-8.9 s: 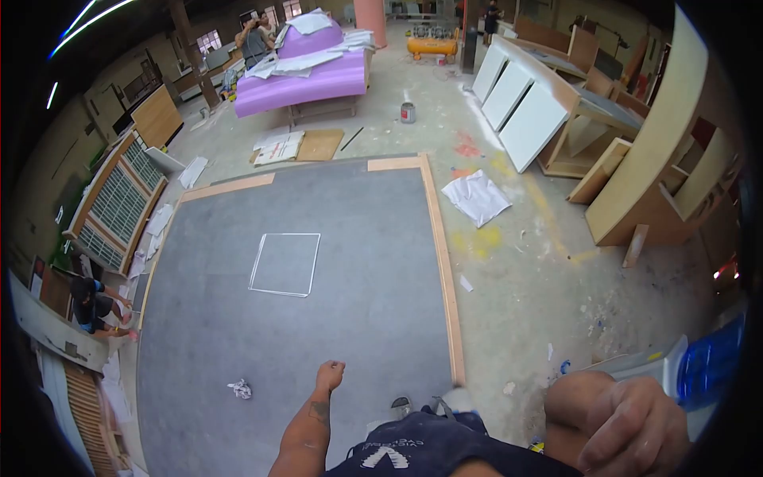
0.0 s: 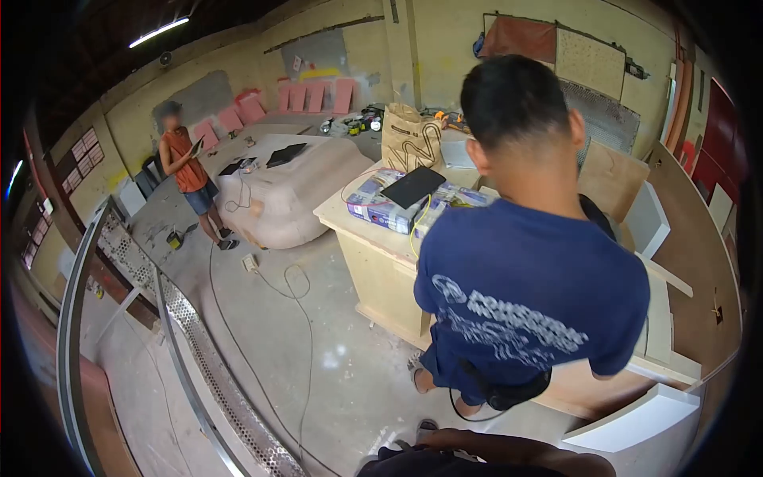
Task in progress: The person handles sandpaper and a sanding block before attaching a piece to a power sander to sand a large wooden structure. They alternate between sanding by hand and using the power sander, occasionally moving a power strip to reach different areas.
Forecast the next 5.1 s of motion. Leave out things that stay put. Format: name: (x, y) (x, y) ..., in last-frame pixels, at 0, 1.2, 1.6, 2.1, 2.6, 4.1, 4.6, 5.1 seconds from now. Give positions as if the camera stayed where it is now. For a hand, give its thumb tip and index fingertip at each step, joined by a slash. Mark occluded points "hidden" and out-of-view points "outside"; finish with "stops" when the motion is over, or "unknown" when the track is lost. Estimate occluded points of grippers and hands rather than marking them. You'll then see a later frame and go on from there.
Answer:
folded black sandpaper sheet: (412, 187) (412, 187) (415, 184) (411, 179) (308, 178) (193, 195) (213, 193) hidden
left hand: (342, 476)/outside (346, 201)/(349, 179) (386, 183)/(387, 176) (372, 165)/(368, 170) (287, 175)/(291, 183) (187, 191)/(184, 196) (197, 194)/(201, 199) unknown
right hand: (424, 449)/(417, 447) (350, 253)/(353, 249) (396, 186)/(410, 174) (404, 174)/(412, 178) (304, 160)/(308, 159) (202, 185)/(203, 192) (201, 193)/(199, 201) unknown

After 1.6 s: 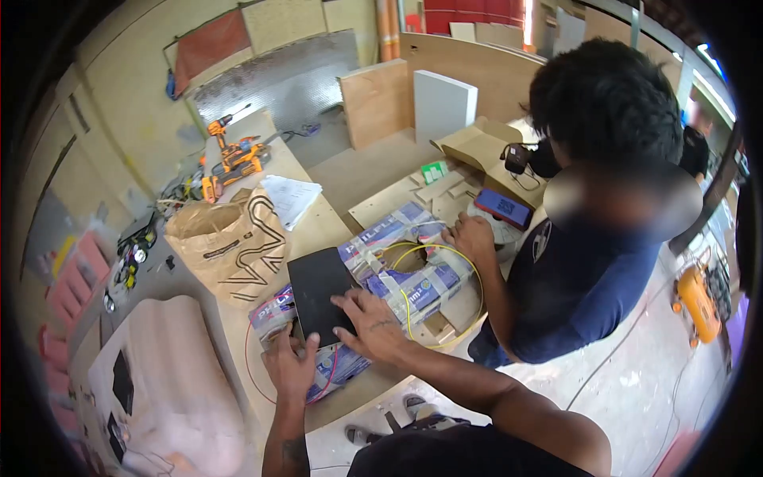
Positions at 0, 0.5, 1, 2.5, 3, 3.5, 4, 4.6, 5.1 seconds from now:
folded black sandpaper sheet: (323, 293) (318, 295) (228, 440) hidden outside hidden hidden hidden hidden
left hand: (316, 339)/(293, 326) (285, 348)/(283, 355) outside unknown
right hand: (343, 330)/(340, 297) (332, 306)/(331, 295) (222, 456)/(219, 446) unknown

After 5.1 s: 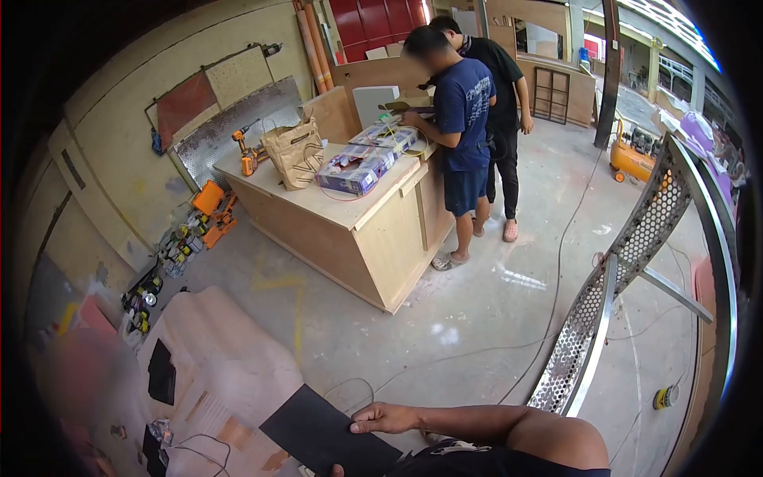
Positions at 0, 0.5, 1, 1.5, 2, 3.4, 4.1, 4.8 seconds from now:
folded black sandpaper sheet: (327, 438) (290, 471) outside hidden hidden hidden hidden hidden
left hand: (339, 465)/(338, 456) outside outside unknown
right hand: (350, 427)/(365, 438) (293, 452)/(315, 452) outside unknown

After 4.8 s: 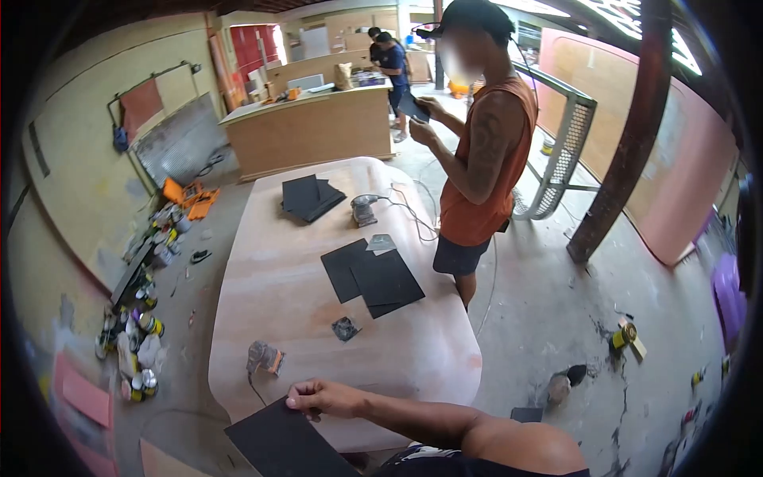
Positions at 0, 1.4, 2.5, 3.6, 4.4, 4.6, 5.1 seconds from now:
folded black sandpaper sheet: hidden (269, 442) (216, 413) (218, 433) (262, 456) (269, 460) (270, 449)
stained metal putty scraper: (345, 328) (345, 328) (345, 328) (345, 323) (313, 469) (319, 469) (318, 455)

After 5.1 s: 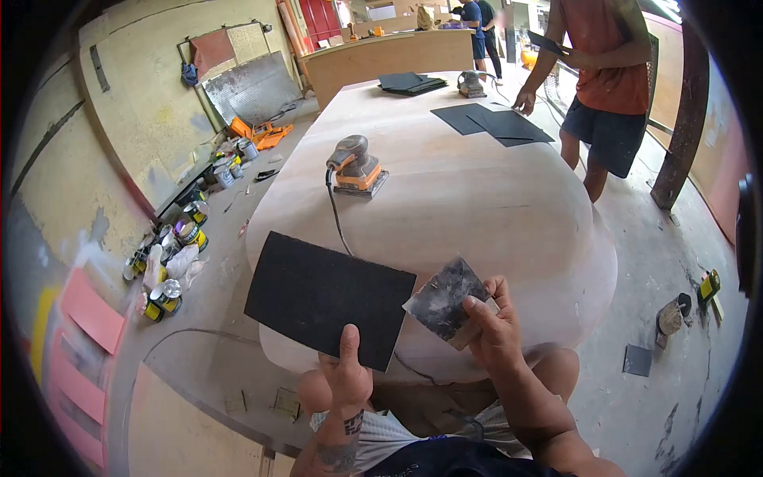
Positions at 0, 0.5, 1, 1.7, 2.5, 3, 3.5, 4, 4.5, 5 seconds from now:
folded black sandpaper sheet: (329, 299) (336, 303) (318, 304) (334, 303) (367, 316) (365, 323) (382, 325) (399, 332) (407, 335) (430, 344)
stained metal putty scraper: (451, 303) (452, 303) (482, 304) (444, 331) (464, 332) (467, 331) (474, 345) (484, 370) (480, 321) (473, 318)
left hand: (346, 329)/(342, 312) (350, 329)/(347, 314) (331, 326)/(328, 311) (347, 330)/(344, 316) (402, 355)/(408, 345) (383, 354)/(386, 341) (409, 368)/(409, 348) (376, 349)/(374, 328) (399, 355)/(403, 341) (417, 363)/(421, 359)
right hand: (471, 299)/(488, 290) (472, 299)/(487, 292) (493, 291)/(491, 283) (457, 312)/(450, 315) (484, 297)/(472, 316) (493, 304)/(490, 331) (471, 324)/(480, 344) (489, 328)/(493, 348) (492, 308)/(487, 333) (488, 299)/(478, 320)

